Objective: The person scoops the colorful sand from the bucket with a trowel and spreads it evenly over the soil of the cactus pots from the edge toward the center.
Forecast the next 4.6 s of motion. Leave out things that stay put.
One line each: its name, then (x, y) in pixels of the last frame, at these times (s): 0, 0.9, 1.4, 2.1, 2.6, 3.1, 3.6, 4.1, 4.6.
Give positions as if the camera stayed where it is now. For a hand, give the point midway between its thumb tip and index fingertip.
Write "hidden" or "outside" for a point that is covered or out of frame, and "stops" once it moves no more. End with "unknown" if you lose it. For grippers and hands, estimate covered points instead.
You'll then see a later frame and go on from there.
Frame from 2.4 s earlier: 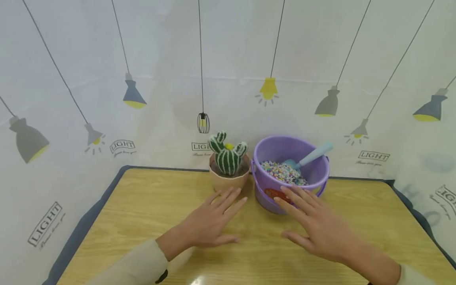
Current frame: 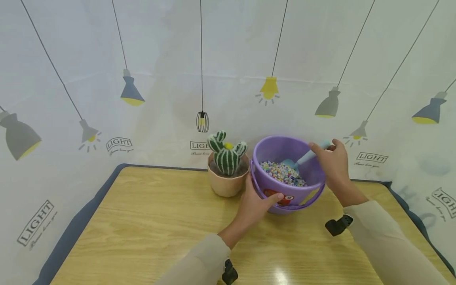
left hand: (264, 177) (267, 176) (266, 176) (266, 176) (266, 176) (267, 176) (265, 176) (262, 176) (255, 175)
right hand: (320, 140) (309, 142) (310, 144) (305, 148) (306, 147) (306, 145) (311, 143) (318, 142) (325, 141)

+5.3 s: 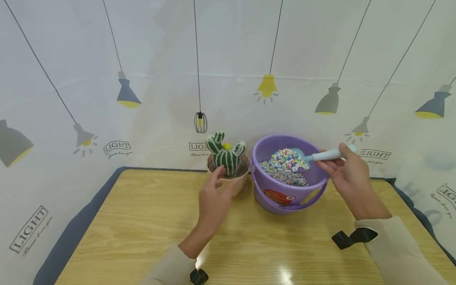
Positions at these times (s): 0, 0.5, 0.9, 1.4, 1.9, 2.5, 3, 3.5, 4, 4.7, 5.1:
light blue plastic trowel: (312, 158) (313, 165) (312, 171) (308, 175) (305, 179) (299, 183) (295, 191) (287, 195) (285, 197) (282, 197) (280, 195)
cactus in peach pot: (227, 169) (227, 169) (228, 169) (227, 170) (224, 175) (220, 187) (220, 192) (220, 198) (222, 203) (224, 208) (224, 208)
left hand: (231, 171) (222, 167) (224, 166) (225, 166) (221, 170) (216, 182) (214, 187) (212, 192) (213, 195) stops
right hand: (337, 143) (342, 151) (339, 158) (334, 163) (331, 165) (326, 169) (320, 174) (312, 179) (309, 180) (305, 179) (304, 176)

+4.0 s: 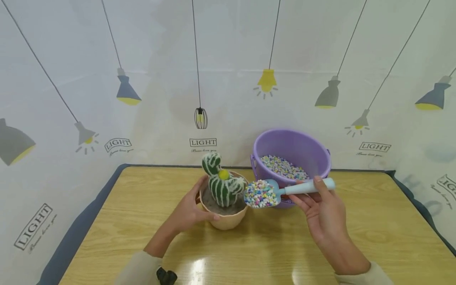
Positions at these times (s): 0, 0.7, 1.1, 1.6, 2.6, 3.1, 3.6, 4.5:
light blue plastic trowel: (286, 191) (282, 191) (281, 189) (280, 187) (277, 181) (275, 177) (275, 173) (271, 171)
right hand: (310, 174) (305, 173) (304, 170) (304, 167) (300, 163) (297, 160) (294, 158) (290, 157)

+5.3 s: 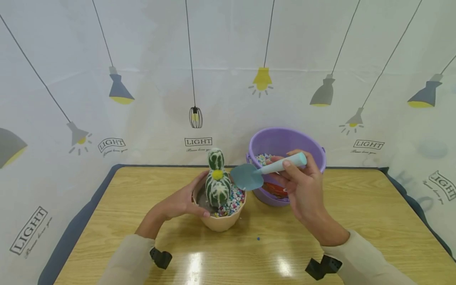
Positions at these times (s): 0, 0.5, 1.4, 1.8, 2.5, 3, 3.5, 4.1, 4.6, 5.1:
light blue plastic trowel: (264, 170) (271, 163) (295, 140) (290, 143) (282, 146) (284, 152) (289, 155) stops
right hand: (284, 157) (295, 149) (315, 126) (305, 128) (291, 133) (290, 135) (295, 135) (299, 136) stops

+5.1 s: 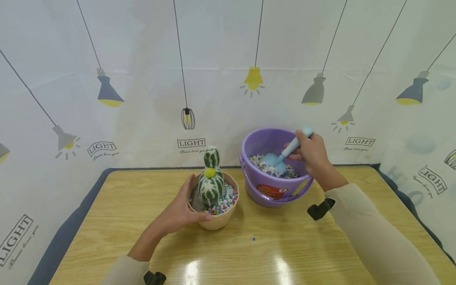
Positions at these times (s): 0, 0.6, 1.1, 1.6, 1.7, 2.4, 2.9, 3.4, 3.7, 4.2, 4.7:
light blue plastic trowel: (284, 154) (284, 151) (287, 146) (293, 146) (294, 146) (290, 157) (288, 167) (280, 176) (278, 179) (272, 186) (269, 187)
right hand: (294, 133) (298, 132) (305, 129) (312, 129) (314, 130) (314, 140) (312, 150) (303, 158) (300, 162) (295, 167) (293, 170)

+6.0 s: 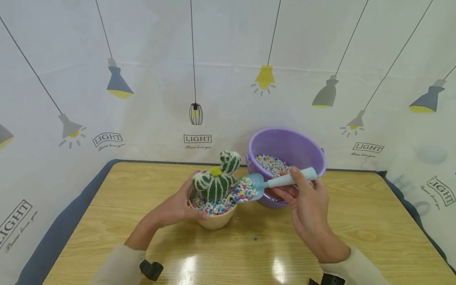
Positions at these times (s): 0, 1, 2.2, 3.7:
light blue plastic trowel: (269, 184) (268, 178) (260, 169) (270, 164)
right hand: (291, 166) (292, 161) (279, 154) (292, 148)

